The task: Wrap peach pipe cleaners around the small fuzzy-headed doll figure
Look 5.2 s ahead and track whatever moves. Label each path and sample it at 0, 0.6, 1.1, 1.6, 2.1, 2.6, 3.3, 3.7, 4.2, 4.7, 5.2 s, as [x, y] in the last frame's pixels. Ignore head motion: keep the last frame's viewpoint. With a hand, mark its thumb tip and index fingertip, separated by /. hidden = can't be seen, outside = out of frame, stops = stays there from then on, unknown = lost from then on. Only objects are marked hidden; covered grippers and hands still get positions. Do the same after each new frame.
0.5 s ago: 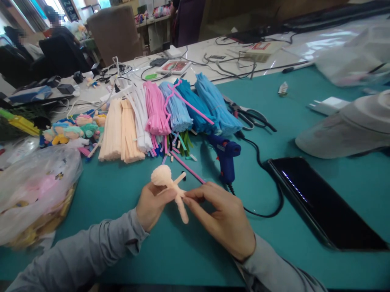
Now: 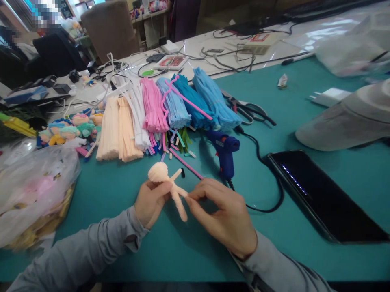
peach pipe-cleaner doll: [170, 183] [173, 187] [174, 187] [175, 187] [168, 183] [172, 192] [174, 213] [173, 216] [169, 204] [166, 196] [164, 188]
long peach pipe cleaner: [237, 264] [238, 266] [249, 283] [252, 287] [212, 248] [235, 244] [213, 166] [236, 169] [315, 247] [304, 226] [275, 250]
left hand: [174, 181]/[168, 182] [178, 184]/[172, 184] [180, 185]/[173, 185] [180, 188]/[173, 184] [174, 185]/[168, 180] [180, 195]/[171, 186] [183, 223]/[177, 196] [180, 222]/[174, 204] [176, 213]/[166, 196] [174, 199]/[165, 189] [172, 189]/[162, 182]
right hand: [191, 193]/[193, 208] [188, 191]/[190, 206] [186, 191]/[189, 205] [185, 192]/[187, 204] [192, 202]/[181, 202] [194, 203]/[189, 207] [186, 205]/[191, 206] [187, 211]/[192, 206] [178, 205]/[183, 209] [179, 203]/[180, 211] [186, 196]/[183, 203]

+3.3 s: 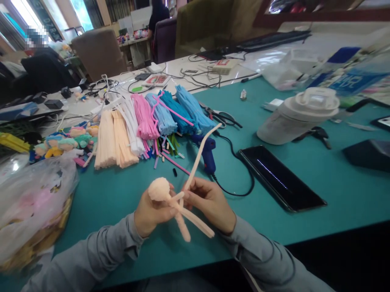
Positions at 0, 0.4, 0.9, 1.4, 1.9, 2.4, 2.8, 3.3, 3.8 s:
peach pipe-cleaner doll: [171, 203] [170, 204] [166, 195] [163, 190] [160, 185] [160, 187] [161, 187] [160, 189] [164, 193]
long peach pipe cleaner: [197, 160] [212, 159] [264, 203] [258, 193] [245, 215] [215, 225] [244, 212] [201, 233] [205, 234]
left hand: [179, 208]/[172, 190] [176, 205]/[170, 196] [172, 200]/[163, 190] [170, 190]/[161, 185] [167, 184]/[158, 181] [165, 186]/[158, 183] [168, 187]/[157, 182] [166, 188]/[156, 188] [170, 191]/[161, 190]
right hand: [179, 192]/[184, 196] [181, 195]/[185, 194] [173, 195]/[178, 198] [174, 194]/[176, 201] [179, 188]/[178, 195] [178, 193]/[180, 201] [180, 191]/[179, 198] [178, 199]/[173, 197] [175, 194]/[174, 195]

